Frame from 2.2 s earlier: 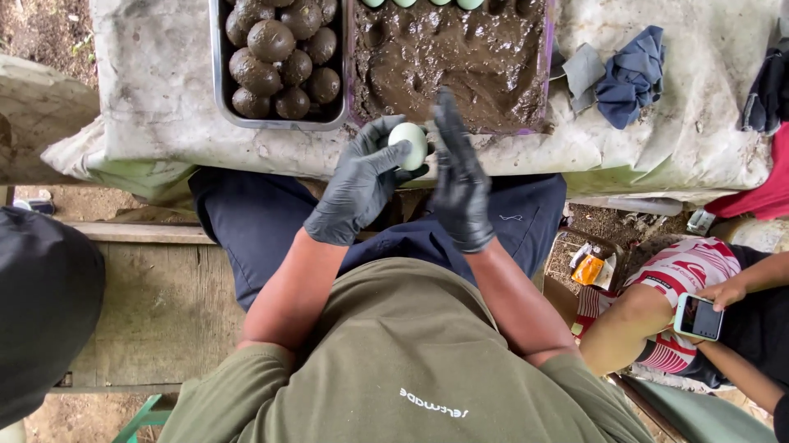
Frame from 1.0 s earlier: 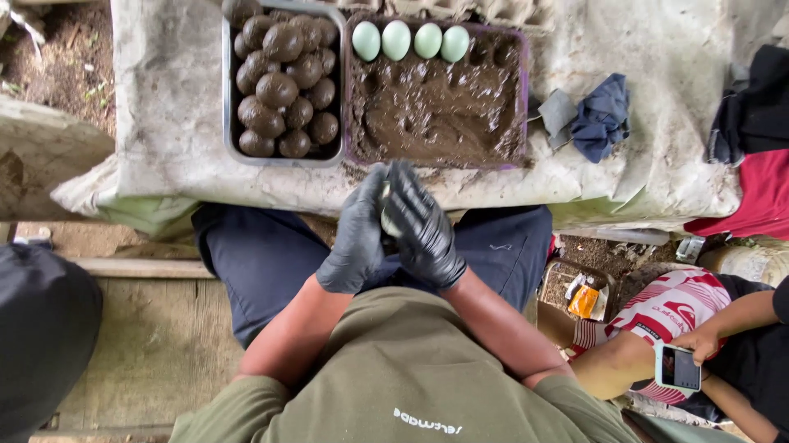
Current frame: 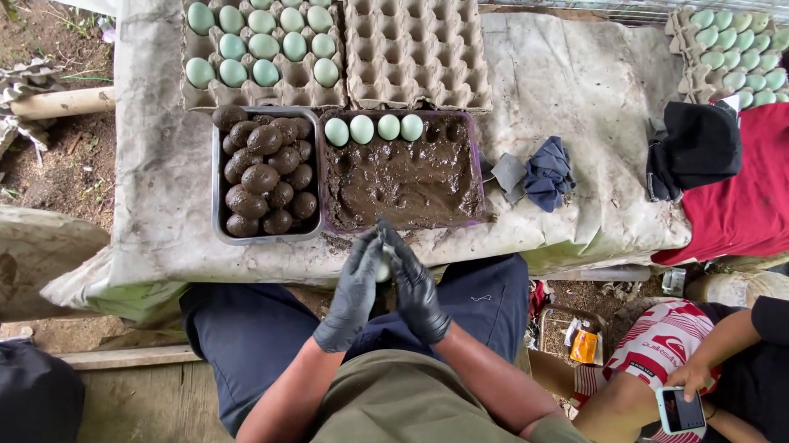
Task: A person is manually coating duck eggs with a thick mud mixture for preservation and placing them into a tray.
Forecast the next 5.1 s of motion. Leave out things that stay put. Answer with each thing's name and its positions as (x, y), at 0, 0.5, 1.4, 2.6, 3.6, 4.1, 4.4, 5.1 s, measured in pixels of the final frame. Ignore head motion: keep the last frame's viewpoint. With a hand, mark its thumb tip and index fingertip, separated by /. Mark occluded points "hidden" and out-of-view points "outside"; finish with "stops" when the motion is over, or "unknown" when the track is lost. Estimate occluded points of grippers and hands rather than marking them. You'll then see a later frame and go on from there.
pale green duck egg: (381, 266) (375, 269) hidden (350, 259) (370, 264) (356, 260) (363, 266) (360, 249)
small gray piece of sandpaper: (386, 250) (385, 255) (360, 266) (355, 289) (378, 244) (361, 247) (375, 243) (369, 269)
left hand: (374, 239)/(384, 232) (372, 245)/(375, 231) (348, 249)/(353, 228) (331, 230)/(351, 214) (352, 239)/(345, 201) (334, 228)/(353, 209) (342, 237)/(336, 196) (345, 233)/(341, 202)
right hand: (392, 259)/(378, 242) (390, 270)/(379, 241) (369, 283)/(352, 247) (359, 300)/(345, 270) (387, 254)/(364, 229) (375, 285)/(362, 247) (391, 263)/(374, 245) (362, 276)/(349, 240)

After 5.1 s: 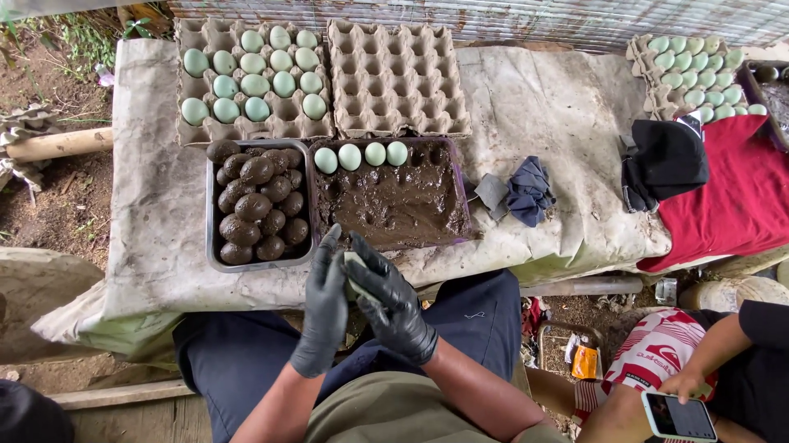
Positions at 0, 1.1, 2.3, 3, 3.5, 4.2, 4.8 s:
pale green duck egg: (353, 268) (353, 272) hidden (332, 255) (335, 248) (307, 234) (259, 111)
small gray piece of sandpaper: (360, 285) (357, 280) (362, 286) (362, 288) (384, 264) (475, 217) (526, 190)
left hand: (338, 254)/(333, 224) (339, 248)/(349, 250) (355, 263)/(359, 272) (317, 226)/(337, 228) (317, 223)/(346, 220) (310, 223)/(302, 214) (278, 124)/(261, 91)
right hand: (354, 292)/(340, 258) (365, 299)/(355, 258) (353, 285)/(339, 261) (372, 297)/(353, 273) (379, 269)/(370, 249) (426, 248)/(416, 233) (522, 194)/(525, 186)

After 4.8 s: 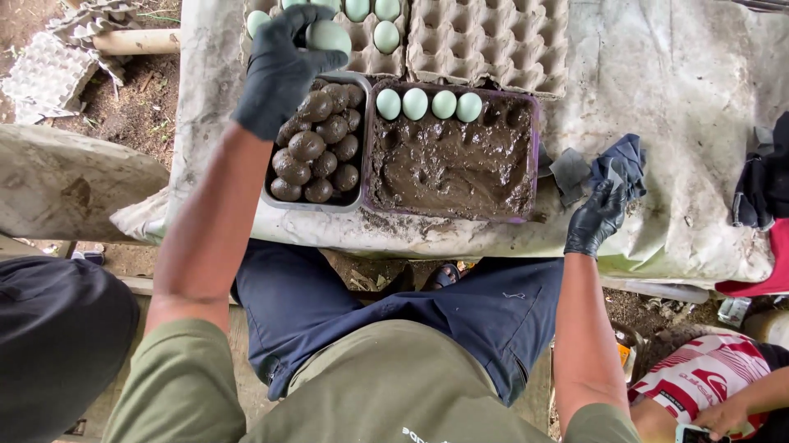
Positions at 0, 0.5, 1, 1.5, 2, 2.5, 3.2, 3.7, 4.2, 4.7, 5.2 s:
pale green duck egg: (328, 39) (355, 21) (359, 28) (355, 31) (354, 25) outside (351, 15) (356, 29) stops
small gray piece of sandpaper: (614, 176) (599, 169) (599, 168) (597, 167) (595, 174) (595, 170) (593, 171) (596, 165) (596, 162) (595, 163) (595, 170)
left hand: (347, 58)/(334, 15) (361, 46)/(358, 15) (370, 49)/(363, 14) (354, 52)/(350, 21) (353, 47)/(354, 14) (350, 23)/outside (347, 34)/(344, 3) (351, 41)/(352, 18) (351, 37)/(352, 15) (336, 36)/(336, 17) (324, 43)/(322, 24)
right hand: (608, 180)/(614, 170) (597, 176)/(599, 160) (593, 156)/(595, 161) (595, 171)/(600, 154) (589, 183)/(602, 162) (591, 180)/(598, 165) (590, 177)/(596, 159) (593, 159)/(591, 167) (596, 154)/(589, 167) (594, 155)/(588, 171) (586, 169)/(583, 177)

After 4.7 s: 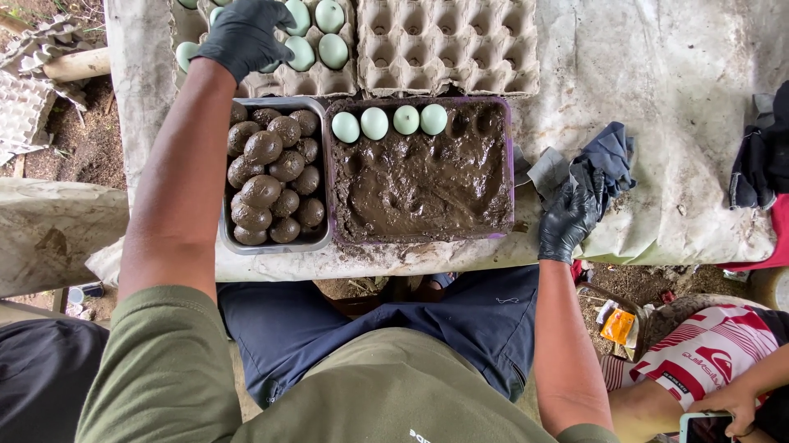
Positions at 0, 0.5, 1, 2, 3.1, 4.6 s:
blue-green duck egg: (268, 63) (267, 54) (267, 55) (312, 176) (374, 331) (392, 310)
small gray piece of sandpaper: (576, 180) (578, 180) (577, 182) (632, 205) (391, 374) hidden
left hand: (283, 57)/(279, 34) (270, 66)/(266, 45) (270, 64)/(263, 43) (304, 155)/(332, 135) (378, 294)/(377, 301) (385, 267)/(406, 276)
right hand: (574, 171)/(569, 187) (569, 180)/(567, 187) (572, 179)/(567, 187) (623, 199)/(620, 197) (402, 387)/(384, 379) (399, 342)/(385, 301)

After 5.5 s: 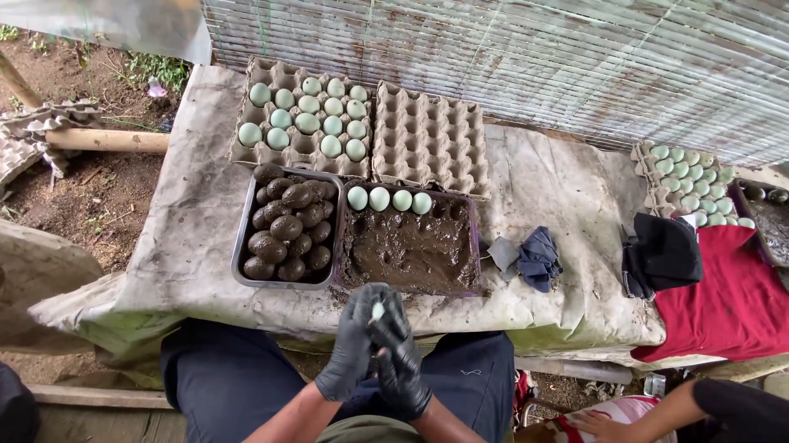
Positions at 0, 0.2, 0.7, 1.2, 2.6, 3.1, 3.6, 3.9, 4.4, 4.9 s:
blue-green duck egg: (377, 313) (359, 307) (364, 315) (372, 324) (349, 309) (348, 309) (345, 306) (357, 316) (377, 333) (380, 336)
small gray piece of sandpaper: hidden (388, 323) (388, 327) (391, 322) (376, 360) (369, 365) (362, 366) (370, 349) (381, 323) (392, 298)
left hand: (368, 289)/(386, 292) (346, 276)/(364, 294) (350, 287)/(366, 294) (359, 296)/(374, 295) (334, 282)/(342, 273) (332, 281)/(344, 284) (331, 279)/(334, 290) (363, 296)/(373, 286) (369, 301)/(382, 304) (377, 307)/(387, 300)
right hand: (384, 350)/(370, 317) (407, 354)/(400, 354) (413, 356)/(393, 328) (399, 334)/(386, 307) (371, 371)/(375, 334) (382, 384)/(361, 349) (366, 381)/(348, 356) (379, 339)/(373, 301) (391, 322)/(381, 294) (397, 313)/(389, 286)

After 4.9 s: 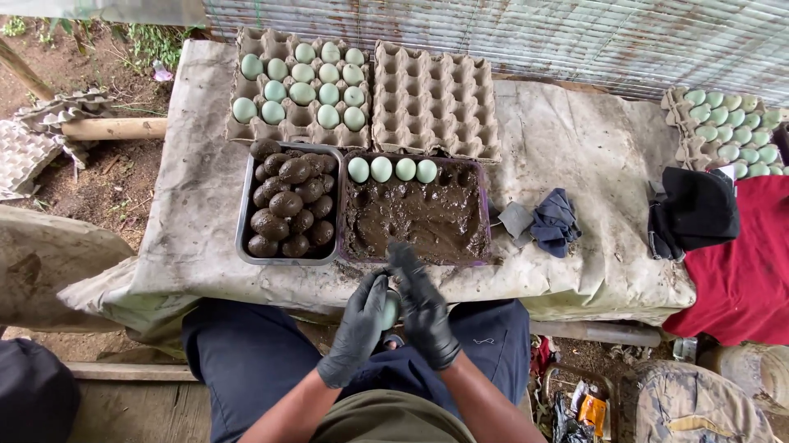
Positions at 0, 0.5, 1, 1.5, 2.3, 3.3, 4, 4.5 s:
blue-green duck egg: (387, 309) (382, 307) (380, 306) (381, 294) (388, 297) (361, 277) hidden hidden
small gray piece of sandpaper: (394, 271) (406, 281) (418, 271) (403, 277) (404, 281) (380, 299) (379, 303) (385, 292)
left hand: (382, 279)/(393, 272) (373, 284)/(387, 283) (377, 275)/(382, 276) (368, 264)/(375, 279) (379, 272)/(383, 275) (348, 256)/(360, 259) (367, 258)/(373, 259) (378, 265)/(384, 265)
right hand: (400, 285)/(391, 259) (407, 284)/(400, 261) (420, 281)/(416, 255) (409, 298)/(404, 269) (398, 288)/(399, 262) (416, 321)/(397, 278) (378, 311)/(369, 284) (380, 295)/(373, 270)

